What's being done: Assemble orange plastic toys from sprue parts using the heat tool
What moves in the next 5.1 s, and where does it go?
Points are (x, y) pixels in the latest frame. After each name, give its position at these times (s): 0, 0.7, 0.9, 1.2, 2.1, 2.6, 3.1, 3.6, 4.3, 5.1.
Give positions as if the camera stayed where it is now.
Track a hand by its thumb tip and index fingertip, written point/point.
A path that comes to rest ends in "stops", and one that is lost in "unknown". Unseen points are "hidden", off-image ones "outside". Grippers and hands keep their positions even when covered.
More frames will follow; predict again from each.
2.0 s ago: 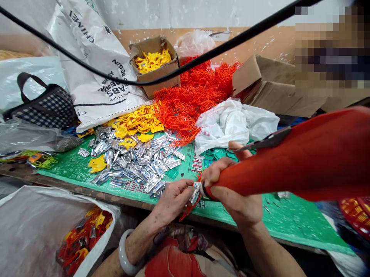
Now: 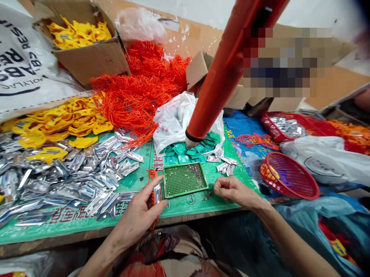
orange toy car frame: (155, 194) (150, 193) (154, 199) (156, 223) (152, 225) (155, 224) (151, 228) (144, 221) (124, 239) (85, 240)
left hand: (165, 199)/(164, 177) (152, 202)/(146, 183) (155, 211)/(154, 187) (156, 242)/(159, 197) (142, 239)/(143, 195) (143, 234)/(145, 195) (148, 230)/(149, 191) (138, 208)/(143, 195) (119, 210)/(127, 203) (70, 219)/(82, 205)
right hand: (213, 191)/(219, 195) (222, 188)/(225, 194) (206, 196)/(203, 190) (170, 227)/(154, 208) (151, 229)/(153, 218) (153, 230)/(153, 218) (153, 221)/(160, 225) (156, 204)/(152, 207) (143, 208)/(144, 205) (73, 161)/(73, 152)

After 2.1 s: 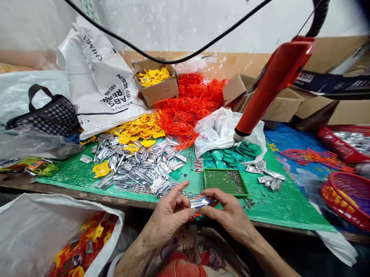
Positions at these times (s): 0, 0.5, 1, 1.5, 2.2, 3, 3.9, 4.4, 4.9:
orange toy car frame: (200, 205) (202, 205) (200, 207) (195, 199) (181, 207) (159, 199) (185, 201) (192, 190) (189, 193)
yellow toy car hood: hidden hidden hidden hidden hidden hidden (183, 178) (210, 188) (214, 193)
left hand: (195, 210)/(190, 182) (193, 209)/(195, 181) (198, 208)/(197, 179) (193, 186)/(194, 180) (179, 185)/(182, 184) (153, 182)/(155, 178) (186, 184)/(189, 183) (191, 203)/(205, 182) (205, 212)/(217, 190)
right hand: (200, 207)/(199, 201) (201, 208)/(199, 202) (202, 201)/(205, 209) (204, 188)/(199, 193) (193, 191)/(190, 191) (143, 152)/(143, 147) (189, 169)/(183, 170) (211, 199)/(210, 166) (214, 216)/(219, 175)

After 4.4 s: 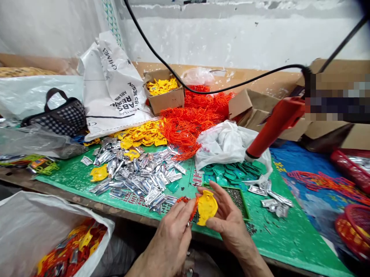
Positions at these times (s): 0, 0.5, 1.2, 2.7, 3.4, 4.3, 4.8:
orange toy car frame: (188, 208) (184, 211) (182, 213) (187, 249) (188, 252) (191, 255) (192, 257)
yellow toy car hood: (206, 208) (210, 215) (208, 217) (194, 215) (195, 215) (197, 215) (198, 220)
left hand: (185, 222)/(202, 200) (199, 235)/(214, 212) (193, 234)/(215, 217) (184, 204)/(193, 215) (188, 206)/(199, 211) (197, 248)/(202, 226) (198, 230)/(203, 225)
right hand: (207, 222)/(209, 183) (209, 244)/(218, 194) (203, 245)/(209, 196) (198, 213)/(195, 205) (194, 228)/(190, 207) (193, 228)/(198, 211) (194, 231)/(198, 216)

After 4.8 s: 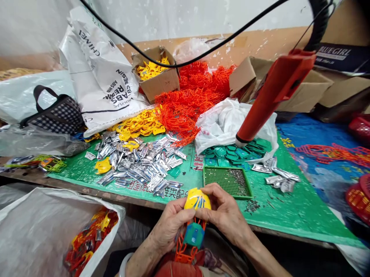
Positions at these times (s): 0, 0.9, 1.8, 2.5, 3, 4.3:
red electric screwdriver: (272, 96) (272, 96) (272, 96) (272, 96) (272, 96) (278, 101)
orange toy car frame: (193, 234) (190, 208) (202, 253) (198, 241) (187, 240) (191, 218)
yellow toy car hood: (197, 201) (218, 232) (213, 222) (210, 212) (197, 211) (195, 191)
left hand: (197, 210)/(203, 205) (203, 236)/(220, 229) (212, 233)/(210, 247) (206, 219)/(208, 222) (199, 225)/(203, 222) (199, 196)/(196, 205)
right hand: (194, 211)/(198, 197) (220, 229)/(216, 214) (214, 222)/(221, 228) (206, 210)/(220, 223) (197, 210)/(202, 216) (233, 145)/(238, 122)

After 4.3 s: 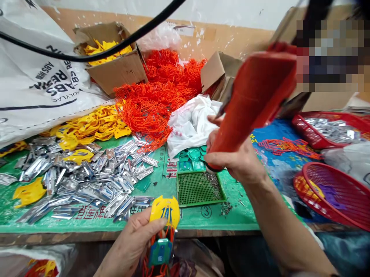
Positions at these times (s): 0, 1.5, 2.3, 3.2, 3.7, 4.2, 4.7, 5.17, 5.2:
red electric screwdriver: (249, 106) (210, 133) (213, 134) hidden hidden (226, 189) hidden (206, 138) (205, 138)
orange toy car frame: (160, 250) (165, 247) (167, 249) (166, 250) (166, 253) (167, 255) (168, 254) (166, 250) (166, 250)
left hand: (170, 218)/(167, 228) (173, 212)/(173, 217) (175, 213)/(178, 217) (173, 215)/(176, 217) (174, 215)/(176, 219) (175, 216)/(175, 222) (176, 217)/(176, 221) (172, 213)/(174, 217) (172, 213)/(174, 216)
right hand: (203, 157)/(209, 127) (185, 156)/(190, 155) (186, 155)/(192, 153) (171, 206)/(189, 179) (174, 205)/(184, 184) (171, 208)/(182, 189) (195, 183)/(217, 138) (183, 157)/(188, 156) (183, 157)/(187, 156)

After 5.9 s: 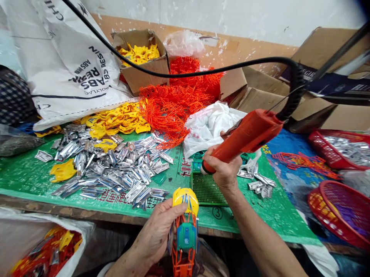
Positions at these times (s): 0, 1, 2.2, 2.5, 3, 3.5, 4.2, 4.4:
red electric screwdriver: (243, 138) (280, 181) (301, 177) (254, 136) (238, 141) (236, 140) (282, 170) (281, 181)
orange toy car frame: (185, 236) (185, 236) (186, 240) (184, 245) (183, 250) (187, 252) (187, 239) (188, 240)
yellow toy car hood: (186, 201) (183, 200) (185, 203) (185, 207) (187, 211) (189, 211) (189, 203) (189, 203)
left hand: (193, 204)/(193, 207) (189, 202)/(190, 202) (189, 207)/(191, 207) (189, 211)/(192, 211) (192, 214)/(195, 219) (191, 215)/(197, 218) (189, 210)/(192, 205) (190, 212)/(194, 203)
right hand: (206, 155)/(209, 155) (219, 203)/(236, 153) (224, 201)/(247, 154) (212, 156)/(216, 154) (203, 156)/(208, 154) (201, 158)/(205, 155) (224, 193)/(245, 157) (221, 209)/(242, 157)

